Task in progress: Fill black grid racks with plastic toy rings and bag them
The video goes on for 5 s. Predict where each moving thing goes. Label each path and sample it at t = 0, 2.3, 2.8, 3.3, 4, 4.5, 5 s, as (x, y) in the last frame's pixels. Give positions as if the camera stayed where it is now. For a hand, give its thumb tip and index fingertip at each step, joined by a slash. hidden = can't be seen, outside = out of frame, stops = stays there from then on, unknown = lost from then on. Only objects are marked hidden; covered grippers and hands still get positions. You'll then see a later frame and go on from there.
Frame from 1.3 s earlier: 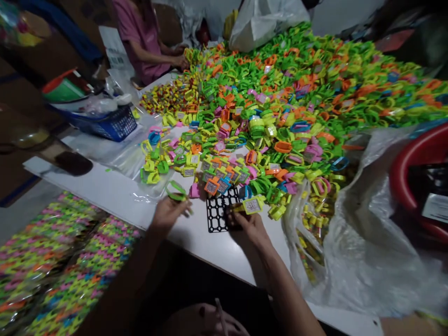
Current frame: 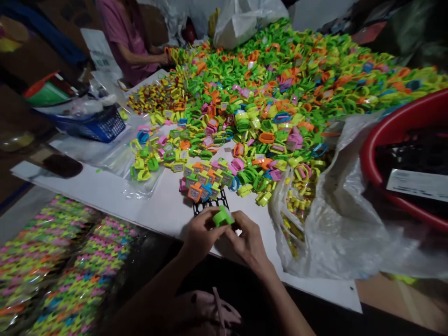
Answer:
black grid rack: (211, 203) (206, 213) (204, 217) (202, 223) stops
orange toy ring: hidden hidden (228, 198) (230, 195) (219, 194) stops
left hand: (229, 224)/(227, 216) (223, 191)/(230, 172) (219, 193)/(213, 180) (219, 202)/(217, 183) (223, 201)/(224, 192) (169, 135)/(171, 134) (202, 135)/(198, 135)
right hand: (227, 228)/(226, 229) (223, 139)/(224, 141) (237, 205)/(242, 198) (217, 201)/(216, 203) (219, 188)/(215, 190) (223, 150)/(221, 151) (256, 193)/(248, 188)

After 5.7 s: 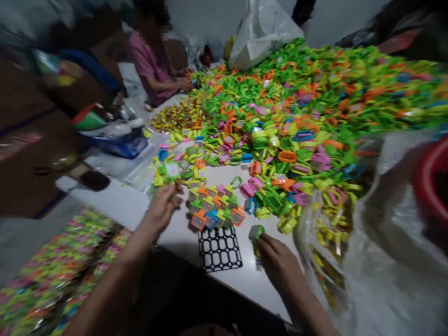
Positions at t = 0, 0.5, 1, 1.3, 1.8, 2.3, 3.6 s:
black grid rack: (219, 246) (219, 246) (219, 246) (210, 252) (218, 247) (222, 231) (214, 251)
green toy ring: hidden (178, 241) (190, 238) (203, 238) (211, 231) (198, 227) (198, 227)
green toy ring: (257, 233) (270, 232) (221, 241) (218, 234) (223, 226) (210, 224) (210, 224)
right hand: (268, 249)/(257, 241) (261, 249)/(265, 252) (214, 246)/(213, 242) (215, 245)/(210, 241) (218, 238)/(215, 233) (265, 186)/(265, 184) (225, 235)/(220, 228)

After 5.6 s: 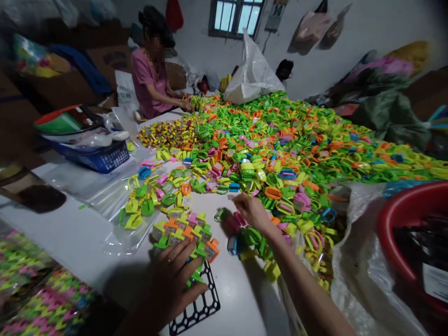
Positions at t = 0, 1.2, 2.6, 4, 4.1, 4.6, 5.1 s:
pink toy ring: hidden (167, 172) hidden (182, 225) (171, 220) (194, 225) (200, 224)
blue toy ring: hidden (225, 216) (225, 216) (227, 218) (228, 214) (256, 300) (221, 267)
left hand: (203, 281)/(203, 264) (156, 180)/(161, 178) unknown
right hand: (236, 207)/(231, 209) (235, 236)/(224, 232) (243, 304)/(242, 298) (231, 225)/(230, 215) (230, 222)/(230, 211) (227, 297)/(227, 293) (215, 281)/(210, 272)

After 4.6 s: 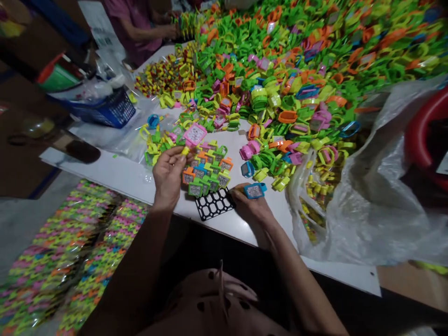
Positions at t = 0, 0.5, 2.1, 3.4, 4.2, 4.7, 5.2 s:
black grid rack: (214, 202) (214, 202) (214, 202) (214, 202) (218, 198) (221, 196) (226, 196)
pink toy ring: (195, 134) (203, 142) (197, 145) (180, 128) (227, 197) (219, 199) (213, 200)
blue toy ring: (255, 190) (227, 180) hidden (229, 179) hidden hidden hidden
left hand: (187, 155)/(181, 149) (191, 158)/(189, 151) (184, 159)/(186, 151) (175, 150)/(173, 145) (209, 212)/(211, 205) (210, 208)/(210, 199) (209, 212)/(210, 205)
right hand: (233, 192)/(233, 192) (224, 188)/(219, 185) unknown

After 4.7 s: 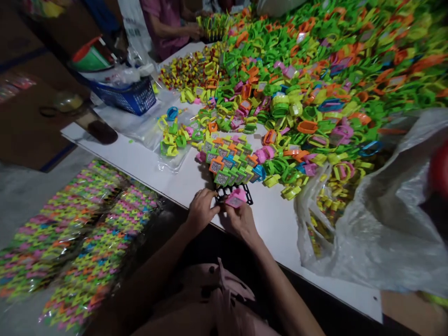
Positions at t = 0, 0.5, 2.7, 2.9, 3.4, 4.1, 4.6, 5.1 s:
pink toy ring: (230, 193) (222, 194) (221, 181) stops
yellow toy ring: hidden hidden (178, 184) (282, 183) (235, 185) (233, 179) stops
yellow toy ring: hidden hidden (163, 147) (169, 138) (196, 148) (230, 241) (261, 187) (249, 182)
left hand: (218, 203)/(220, 194) (216, 206)/(219, 200) (168, 135)/(164, 134) (173, 130)/(169, 127) (194, 132)/(189, 129) (245, 220)/(241, 222) (228, 181)/(231, 171) (217, 186)/(215, 176)

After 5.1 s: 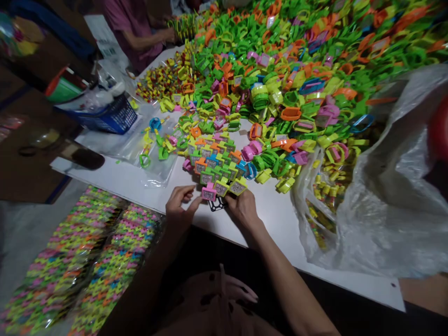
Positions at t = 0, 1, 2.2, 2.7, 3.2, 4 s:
black grid rack: (218, 201) (210, 206) (227, 193) (227, 193) (227, 193) (220, 193)
yellow toy ring: (238, 187) (229, 190) (230, 184) (230, 184) hidden hidden
green toy ring: hidden hidden (265, 188) (240, 189) hidden hidden
blue toy ring: (155, 123) (155, 123) (155, 123) (142, 98) (224, 165) (245, 176)
left hand: (204, 198)/(201, 188) (176, 181)/(179, 174) (162, 121)/(151, 123) (160, 112)/(153, 116) (242, 184)/(235, 177) (255, 187)/(261, 165)
right hand: (226, 194)/(224, 189) (220, 200)/(221, 198) (240, 192)/(241, 193) (234, 191)/(230, 190) (249, 195)/(248, 182) (238, 185)/(237, 187)

